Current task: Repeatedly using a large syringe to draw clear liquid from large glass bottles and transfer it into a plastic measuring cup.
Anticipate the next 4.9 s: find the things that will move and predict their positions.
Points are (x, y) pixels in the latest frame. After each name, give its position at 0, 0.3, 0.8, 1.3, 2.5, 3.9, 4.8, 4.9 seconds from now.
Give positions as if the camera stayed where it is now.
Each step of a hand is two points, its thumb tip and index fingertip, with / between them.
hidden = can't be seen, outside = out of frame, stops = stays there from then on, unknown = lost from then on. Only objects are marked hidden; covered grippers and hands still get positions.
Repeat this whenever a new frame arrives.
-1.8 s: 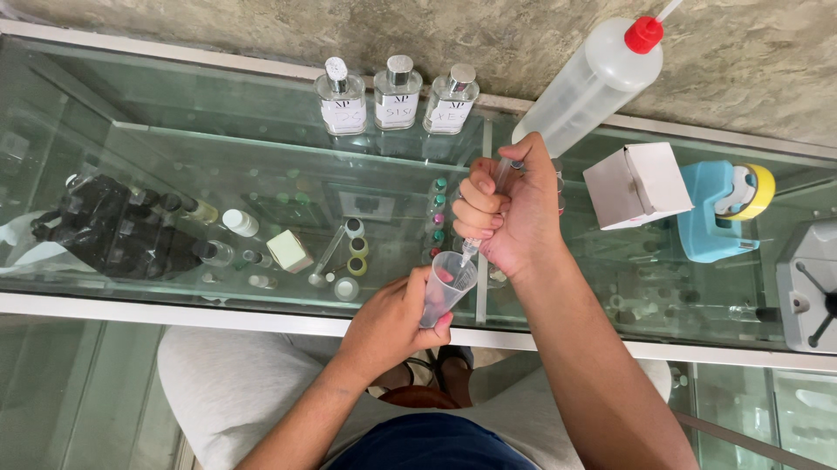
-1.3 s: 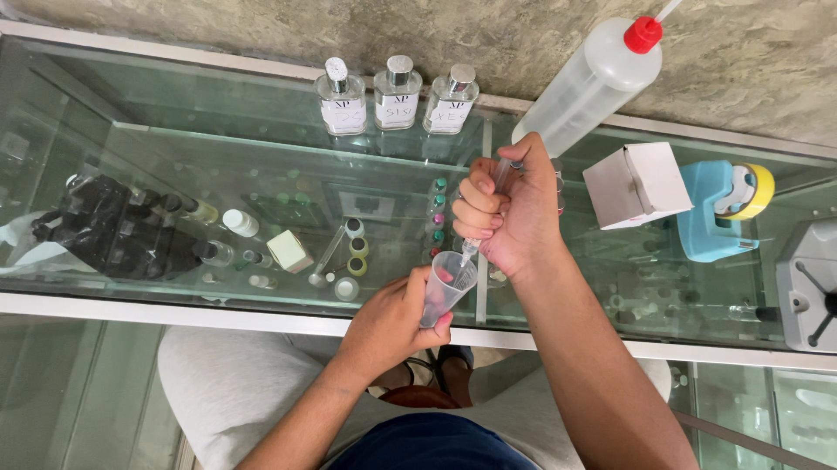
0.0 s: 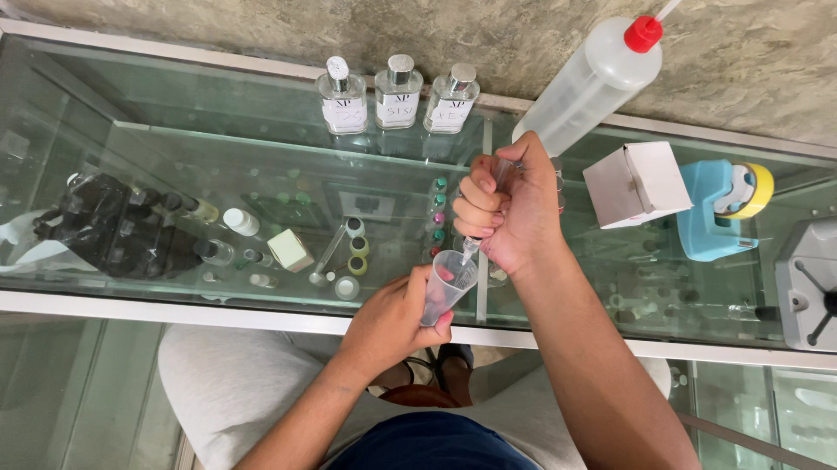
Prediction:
clear plastic measuring cup: (446, 287) (446, 287) (446, 287) (447, 287) (433, 283) (461, 234) (471, 207) (471, 207)
large plastic syringe: (487, 210) (486, 210) (487, 211) (484, 214) (618, 293) (488, 290) stops
left hand: (451, 321)/(438, 281) (450, 320)/(437, 280) (451, 322)/(438, 281) (452, 321)/(437, 280) (432, 311)/(428, 273) (449, 263)/(447, 223) (420, 147)/(426, 119) (413, 121)/(425, 77)
right hand: (499, 152)/(494, 186) (497, 154)/(494, 185) (497, 156)/(495, 184) (496, 158)/(495, 183) (628, 304)/(645, 287) (482, 326)/(473, 316) stops

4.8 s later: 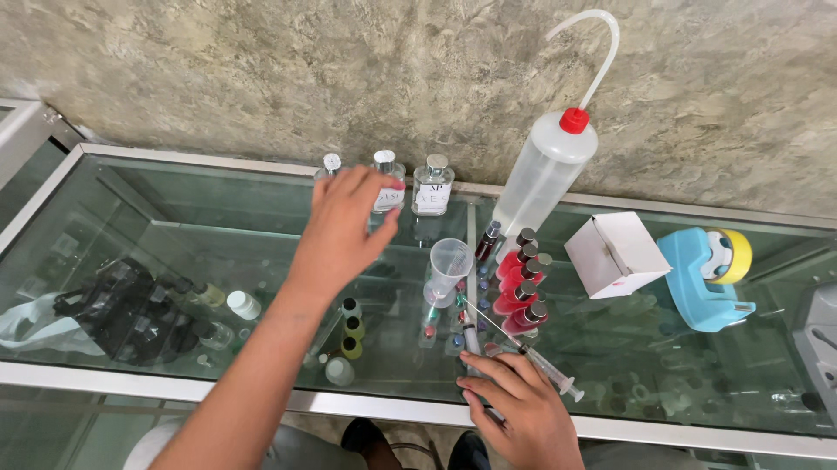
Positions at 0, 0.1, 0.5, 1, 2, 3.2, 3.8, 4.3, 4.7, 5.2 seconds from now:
labelled glass perfume bottle: (388, 191) (388, 191) (390, 189) (384, 238) (374, 327) (387, 325) (385, 330) stops
silver bottle cap with spray tube: (385, 159) hidden hidden hidden (373, 316) (381, 307) (375, 321) (372, 320) (374, 315) (369, 321)
left hand: (396, 213)/(400, 191) (392, 195)/(400, 160) (377, 187)/(388, 167) (379, 245)/(381, 221) (377, 329)/(385, 302) (372, 322)/(384, 281) (388, 335)/(371, 303) (398, 301)/(412, 285) (374, 318)/(398, 286) (395, 320)/(365, 307)
right hand: (468, 391)/(460, 383) (468, 391)/(460, 382) (469, 392)/(461, 383) (468, 390)/(461, 382) (377, 345)/(387, 311) (383, 342)/(386, 313) stops

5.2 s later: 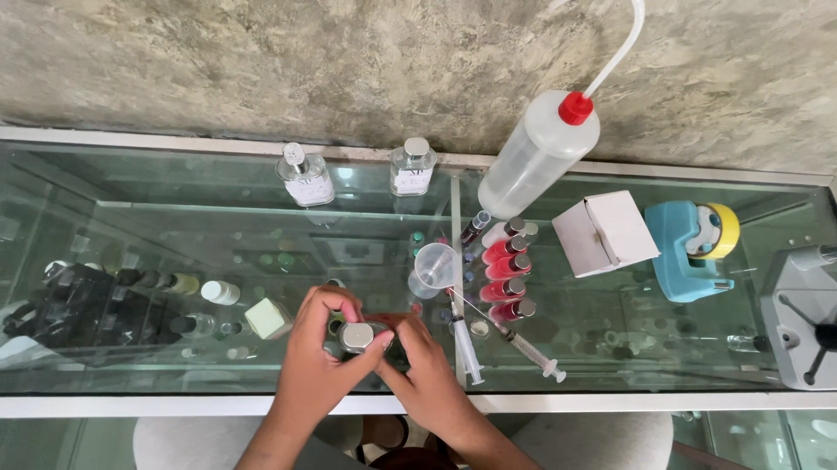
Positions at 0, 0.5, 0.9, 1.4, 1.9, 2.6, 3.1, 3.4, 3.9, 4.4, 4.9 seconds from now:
silver bottle cap with spray tube: (357, 337) (358, 342) (362, 334) (355, 334) (357, 342) (358, 334) (359, 342) (357, 337) (212, 248) (262, 263) (297, 273)
left hand: (384, 335)/(352, 325) (398, 346)/(400, 332) (373, 347)/(366, 322) (383, 325)/(375, 317) (357, 360)/(388, 324) (392, 329)/(390, 314) (344, 362)/(376, 323) (365, 355)/(350, 325) (239, 276)/(200, 238) (305, 270)/(320, 275) (295, 290)/(364, 266)
right hand: (374, 353)/(370, 323) (377, 355)/(380, 340) (372, 354)/(372, 321) (374, 354)/(374, 331) (372, 355)/(375, 328) (374, 354)/(383, 335) (369, 355)/(373, 325) (368, 353)/(372, 325) (366, 355)/(363, 321) (366, 355)/(367, 323) (366, 363)/(376, 312)

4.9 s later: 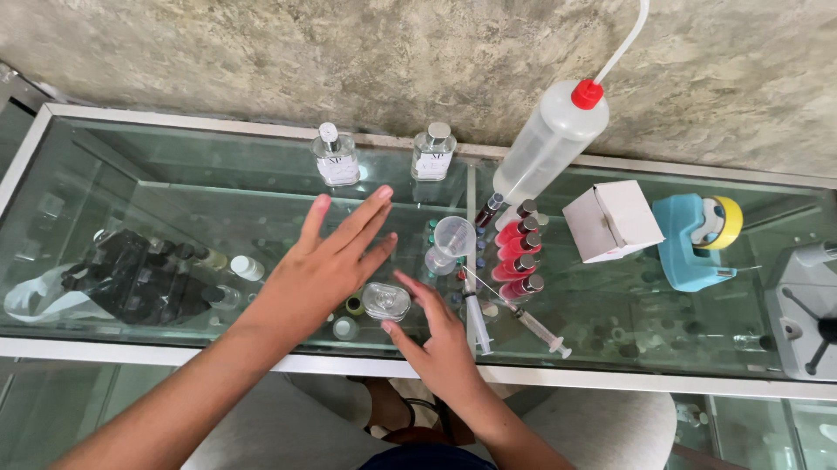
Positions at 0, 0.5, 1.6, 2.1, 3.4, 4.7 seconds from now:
large plastic syringe: (479, 322) (480, 321) (585, 263) (471, 228) (403, 252) (401, 256)
labelled glass perfume bottle: (386, 302) (386, 302) (395, 326) stops
silver bottle cap with spray tube: (332, 236) (350, 248) stops
left hand: (327, 253)/(390, 234) (373, 326)/(368, 264) (393, 337)/(403, 298) (391, 336)/(403, 296) (393, 331)/(400, 296) (404, 347)/(391, 304)
right hand: (388, 323)/(398, 279) (540, 358)/(477, 331) (611, 260)/(610, 230) (522, 177)/(501, 197) (400, 223)/(382, 238) (398, 228)/(373, 235)

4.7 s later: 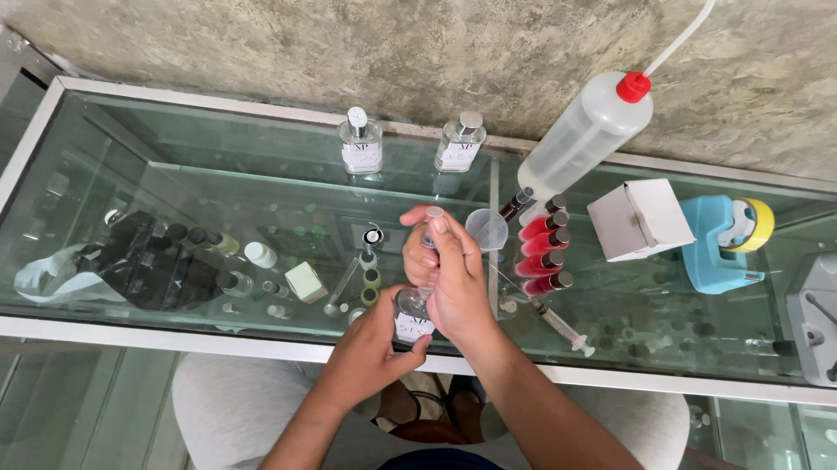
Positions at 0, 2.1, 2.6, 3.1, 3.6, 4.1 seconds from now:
right hand: (432, 219)/(405, 225) (427, 234)/(394, 239) (429, 235)/(396, 243) (435, 231)/(399, 249) (448, 225)/(406, 250) (431, 223)/(403, 241)

